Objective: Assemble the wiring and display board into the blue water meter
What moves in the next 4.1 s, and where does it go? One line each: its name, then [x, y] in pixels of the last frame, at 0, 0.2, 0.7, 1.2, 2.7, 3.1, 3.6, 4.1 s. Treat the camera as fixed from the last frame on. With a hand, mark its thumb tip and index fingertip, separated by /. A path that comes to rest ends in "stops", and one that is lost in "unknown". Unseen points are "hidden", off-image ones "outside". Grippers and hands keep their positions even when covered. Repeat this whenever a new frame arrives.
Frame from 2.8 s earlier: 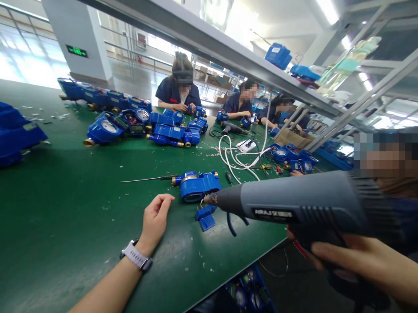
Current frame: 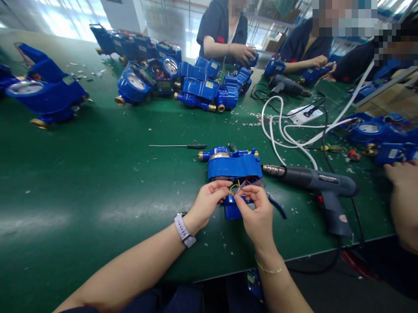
left hand: [233, 190]/[232, 184] [237, 193]/[232, 184] [234, 191]/[230, 184] [231, 190]/[230, 188] [229, 195]/[231, 198] stops

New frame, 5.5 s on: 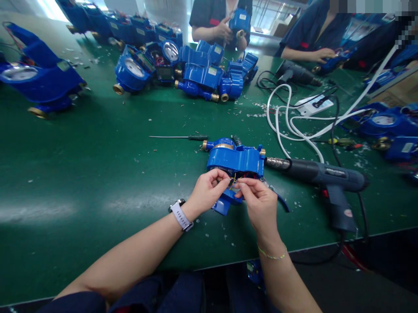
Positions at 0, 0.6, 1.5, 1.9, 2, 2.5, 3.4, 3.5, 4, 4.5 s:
left hand: [231, 179]/[228, 182] [226, 178]/[226, 182] [226, 181]/[226, 185] [233, 186]/[232, 188] [229, 181]/[228, 184] [223, 175]/[227, 175] [235, 192]/[235, 195] [234, 192]/[235, 195] [234, 190]/[235, 194] [228, 188]/[229, 180]
right hand: [240, 183]/[238, 182] [237, 186]/[233, 187] [237, 188]/[234, 191] [237, 189]/[233, 191] [239, 188]/[236, 191] [244, 191]/[240, 190] [240, 191]/[236, 192] [240, 191]/[236, 193] [241, 191]/[237, 194] [240, 192]/[240, 198]

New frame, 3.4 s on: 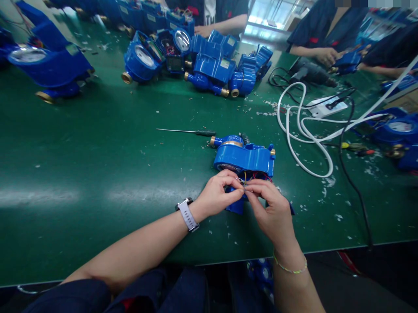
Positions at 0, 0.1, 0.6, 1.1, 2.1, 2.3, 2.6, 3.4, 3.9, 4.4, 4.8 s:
left hand: [243, 191]/[243, 194] [242, 191]/[243, 195] [241, 189]/[243, 193] [236, 187]/[237, 179] [241, 183]/[240, 185] [241, 182]/[239, 185] [241, 182]/[240, 186] [239, 182]/[237, 186] [240, 182]/[237, 185] [242, 183]/[240, 184] [237, 179]/[236, 179]
right hand: [249, 190]/[245, 191] [248, 191]/[244, 192] [249, 190]/[245, 193] [249, 192]/[248, 198] [250, 183]/[246, 184] [250, 182]/[246, 183] [246, 182]/[244, 188] [246, 183]/[242, 185] [250, 185]/[245, 184] stops

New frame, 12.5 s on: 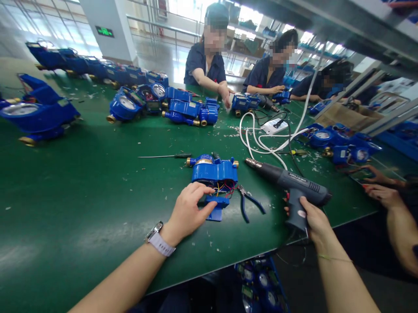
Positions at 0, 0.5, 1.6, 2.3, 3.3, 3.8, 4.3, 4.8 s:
grey heat gun: [297, 186] [275, 176] stops
left hand: [213, 201]/[214, 193] [216, 195]/[216, 197] [214, 194]/[213, 195] [216, 198]/[214, 201] [212, 196]/[211, 193] [212, 192]/[211, 192] [217, 197]/[216, 199] [218, 197]/[215, 200]
right hand: [297, 196]/[291, 199] [236, 198]/[232, 190] [222, 195]/[220, 192] [218, 197]/[217, 196] stops

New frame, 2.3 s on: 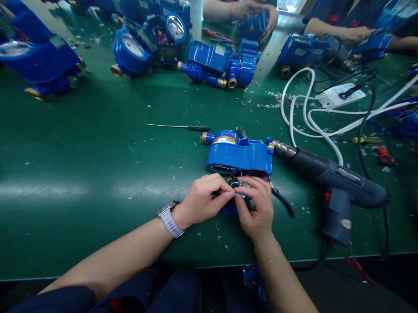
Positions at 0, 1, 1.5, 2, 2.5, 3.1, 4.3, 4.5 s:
left hand: [234, 194]/[231, 197] [230, 189]/[228, 186] [231, 185]/[229, 185] [236, 193]/[234, 195] [237, 192]/[233, 195] stops

